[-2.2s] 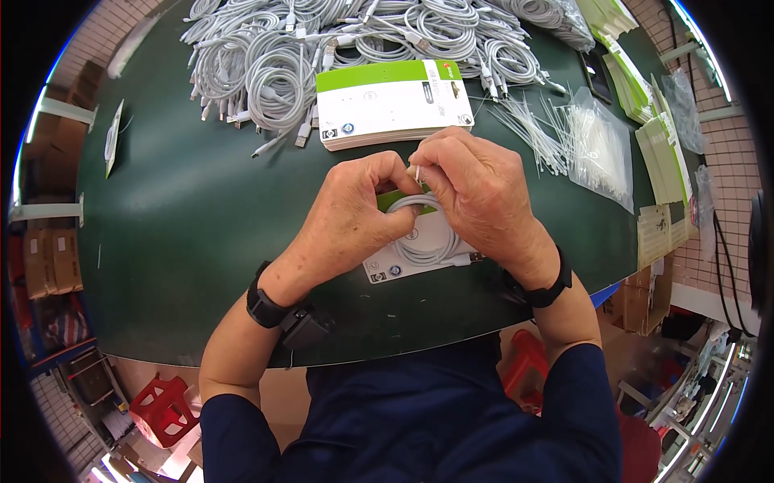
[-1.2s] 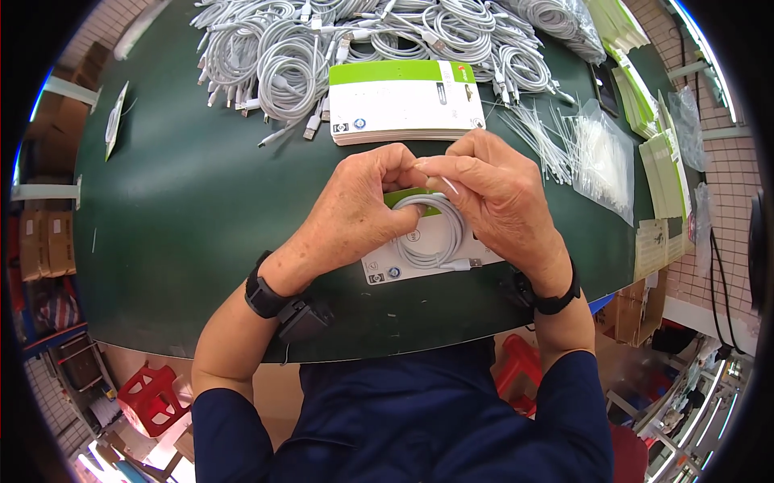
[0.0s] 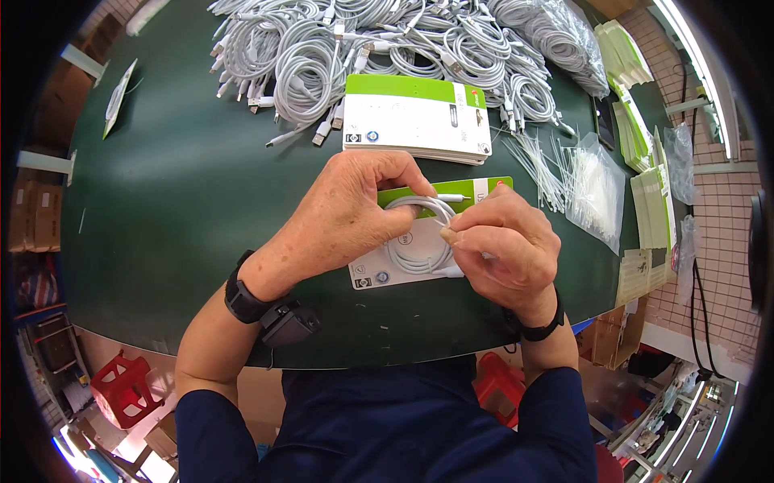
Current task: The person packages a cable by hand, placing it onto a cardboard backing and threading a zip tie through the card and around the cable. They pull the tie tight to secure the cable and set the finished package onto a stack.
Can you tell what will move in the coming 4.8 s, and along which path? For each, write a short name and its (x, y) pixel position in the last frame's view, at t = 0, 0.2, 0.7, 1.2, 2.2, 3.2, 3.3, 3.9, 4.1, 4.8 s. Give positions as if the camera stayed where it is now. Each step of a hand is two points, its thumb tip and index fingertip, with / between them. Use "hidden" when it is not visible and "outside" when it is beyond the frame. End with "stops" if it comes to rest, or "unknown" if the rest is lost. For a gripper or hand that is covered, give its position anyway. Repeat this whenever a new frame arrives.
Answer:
green and white backing card: (429, 235) (429, 236) (429, 236) (428, 237) (446, 241) (448, 252) (447, 257) (451, 219) (430, 151) (415, 171)
coiled white USB cable: (420, 235) (420, 236) (420, 236) (420, 237) (429, 246) (430, 254) (430, 257) (429, 229) (406, 177) (407, 196)
white zip tie: (446, 226) (444, 224) (442, 219) (429, 214) (431, 215) (438, 207) (432, 211) (436, 188) (378, 148) hidden
right hand: (451, 228)/(460, 235) (447, 229)/(458, 237) (443, 227)/(457, 235) (437, 232)/(436, 235) (462, 202)/(445, 191) (454, 203)/(457, 199) (450, 205)/(454, 203) (460, 196)/(457, 194) (481, 170)/(473, 156) (430, 200)/(412, 175)

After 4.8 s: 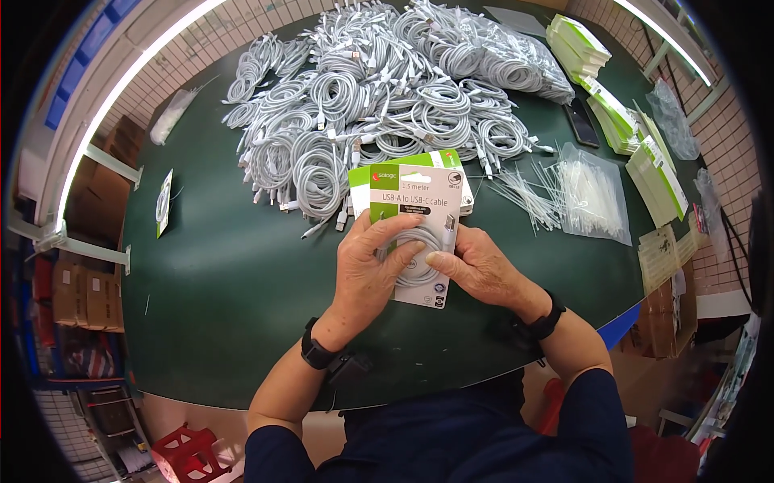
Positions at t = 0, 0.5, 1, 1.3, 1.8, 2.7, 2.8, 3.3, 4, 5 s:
green and white backing card: (414, 235) (415, 237) (437, 215) (447, 211) (432, 223) (449, 195) (443, 195) (414, 229) (425, 249) (429, 243)
coiled white USB cable: (412, 256) (414, 258) (430, 234) (440, 228) (434, 243) (441, 206) (438, 207) (420, 237) (427, 254) (430, 249)
white zip tie: hidden hidden (403, 222) hidden hidden (424, 181) (424, 180) hidden hidden hidden
left hand: (417, 247)/(419, 216) (422, 246)/(425, 226) (405, 234)/(385, 193) (414, 257)/(429, 232) (429, 282)/(440, 265) (428, 248)/(372, 192) (422, 241)/(393, 200) (384, 222)/(382, 203) (415, 251)/(410, 231) (427, 247)/(410, 229)
right hand: (429, 255)/(415, 238) (428, 254)/(414, 242) (447, 229)/(434, 216) (461, 217)/(443, 205) (451, 223)/(434, 216) (463, 216)/(459, 184) (458, 221)/(457, 185) (514, 186)/(513, 152) (442, 252)/(440, 215) (438, 246)/(430, 230)

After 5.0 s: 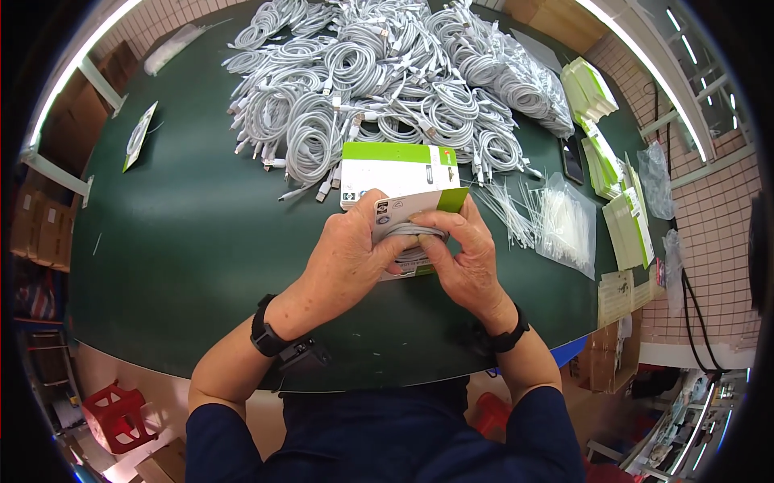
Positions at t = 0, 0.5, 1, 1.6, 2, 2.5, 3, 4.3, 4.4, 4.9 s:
green and white backing card: (415, 233) (407, 229) (395, 229) (410, 241) (414, 244) (404, 216) (402, 209) (395, 201) (401, 203) (407, 210)
coiled white USB cable: (414, 239) (407, 235) (400, 241) (417, 255) hidden hidden hidden hidden hidden hidden
white zip tie: hidden hidden hidden (433, 222) (449, 206) (421, 157) (416, 157) (410, 149) (411, 150) (424, 163)
white zip tie: hidden hidden hidden hidden hidden hidden hidden (471, 192) (472, 191) (528, 165)
left hand: (412, 236)/(398, 215) (408, 234)/(399, 204) (398, 247)/(396, 226) (408, 246)/(404, 246) (396, 264)/(409, 238) (389, 243)/(388, 206) (390, 231)/(389, 204) (381, 217)/(386, 194) (391, 219)/(393, 195) (403, 241)/(416, 216)
right hand: (422, 238)/(419, 220) (469, 211)/(471, 190) (492, 213)/(499, 204) (495, 209)/(496, 207) (496, 206)/(497, 203) (495, 202)/(496, 197) (487, 208)/(489, 201) (482, 199)/(485, 196) (484, 199)/(487, 196) (520, 175)/(520, 172)

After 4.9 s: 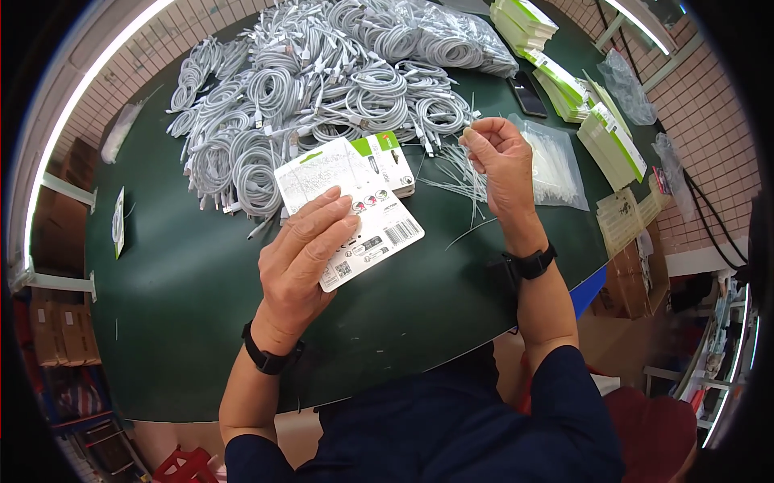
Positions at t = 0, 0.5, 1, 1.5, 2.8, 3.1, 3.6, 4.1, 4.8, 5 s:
green and white backing card: (347, 213) (329, 213) (327, 212) hidden (396, 287) (372, 256) (358, 259) (360, 253) (346, 241) (346, 242)
coiled white USB cable: hidden hidden hidden hidden hidden (376, 274) (357, 257) (359, 253) (352, 239) (352, 239)
white zip tie: (347, 163) (338, 169) (341, 164) hidden (379, 231) hidden hidden hidden hidden hidden
white zip tie: (470, 118) (424, 189) (421, 224) hidden (415, 243) (372, 198) (335, 184) (363, 237) (359, 256) (359, 256)
left hand: (357, 241)/(354, 217) (345, 242)/(338, 223) (349, 245)/(327, 232) unknown
right hand: (466, 132)/(465, 129) (417, 159)/(410, 152) (392, 226)/(390, 208) unknown

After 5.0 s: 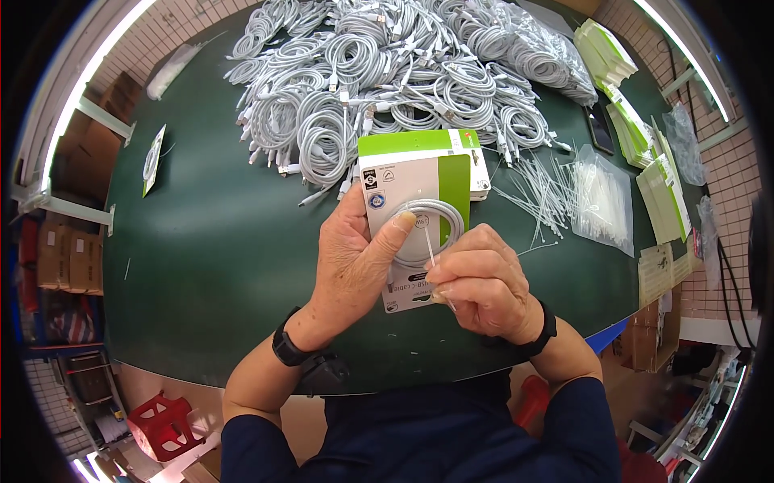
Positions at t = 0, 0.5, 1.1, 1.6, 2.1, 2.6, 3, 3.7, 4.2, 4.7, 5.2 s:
green and white backing card: (417, 234) (424, 243) (433, 255) (433, 254) (434, 254) (434, 252) (432, 253) (448, 267) (450, 273) (443, 279) (413, 250)
coiled white USB cable: (424, 233) (429, 241) (435, 252) (436, 253) (436, 253) (434, 255) (432, 255) (446, 274) (447, 279) (438, 284) (416, 250)
white zip tie: (432, 254) (432, 287) (459, 216) (448, 229) (446, 242) (446, 237) (445, 241) (456, 259) (457, 261) (449, 262) (443, 228)
left hand: (409, 216)/(405, 180) (417, 224)/(414, 195) (428, 236)/(426, 209) (428, 237)/(427, 209) (427, 237)/(427, 210) (436, 246)/(432, 213) (431, 245)/(426, 212) (440, 261)/(437, 233) (440, 268)/(438, 240) (447, 270)/(435, 246) (414, 219)/(400, 197)
right hand: (429, 286)/(449, 288) (426, 277)/(434, 278) (457, 224)/(461, 212) (461, 246)/(453, 243) (461, 242)/(456, 239) (457, 232)/(455, 225) (457, 238)/(453, 233) (460, 220)/(451, 223) (454, 231)/(461, 230) (448, 214)/(461, 214) (454, 222)/(445, 215)

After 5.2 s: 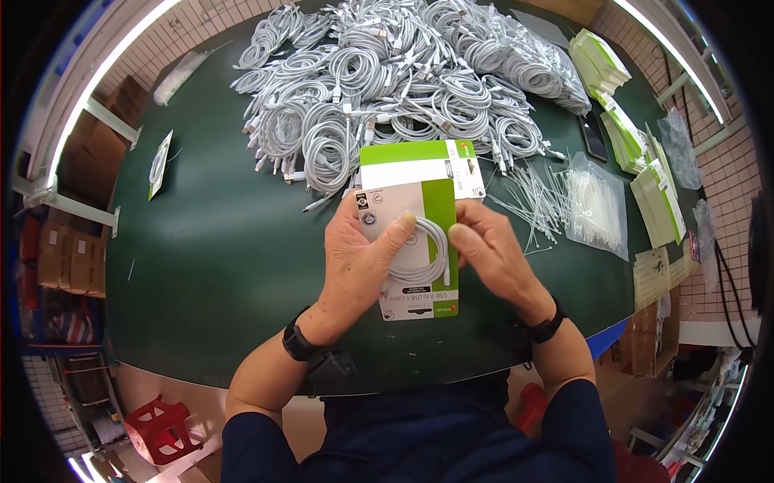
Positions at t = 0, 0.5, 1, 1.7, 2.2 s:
green and white backing card: (412, 252) (431, 236) (428, 233) (433, 228) (426, 242)
coiled white USB cable: (415, 251) (433, 230) (427, 225) (435, 221) (428, 234)
white zip tie: (440, 231) (433, 198) (428, 196) (437, 192) (427, 207)
left hand: (413, 222)/(400, 201) (424, 235)/(404, 183) (437, 261)/(442, 241) (404, 224)/(388, 189) (412, 235)/(410, 212)
right hand: (451, 225)/(443, 219) (452, 211)/(445, 203) (448, 216)/(447, 201) (448, 218)/(449, 196) (445, 223)/(453, 208)

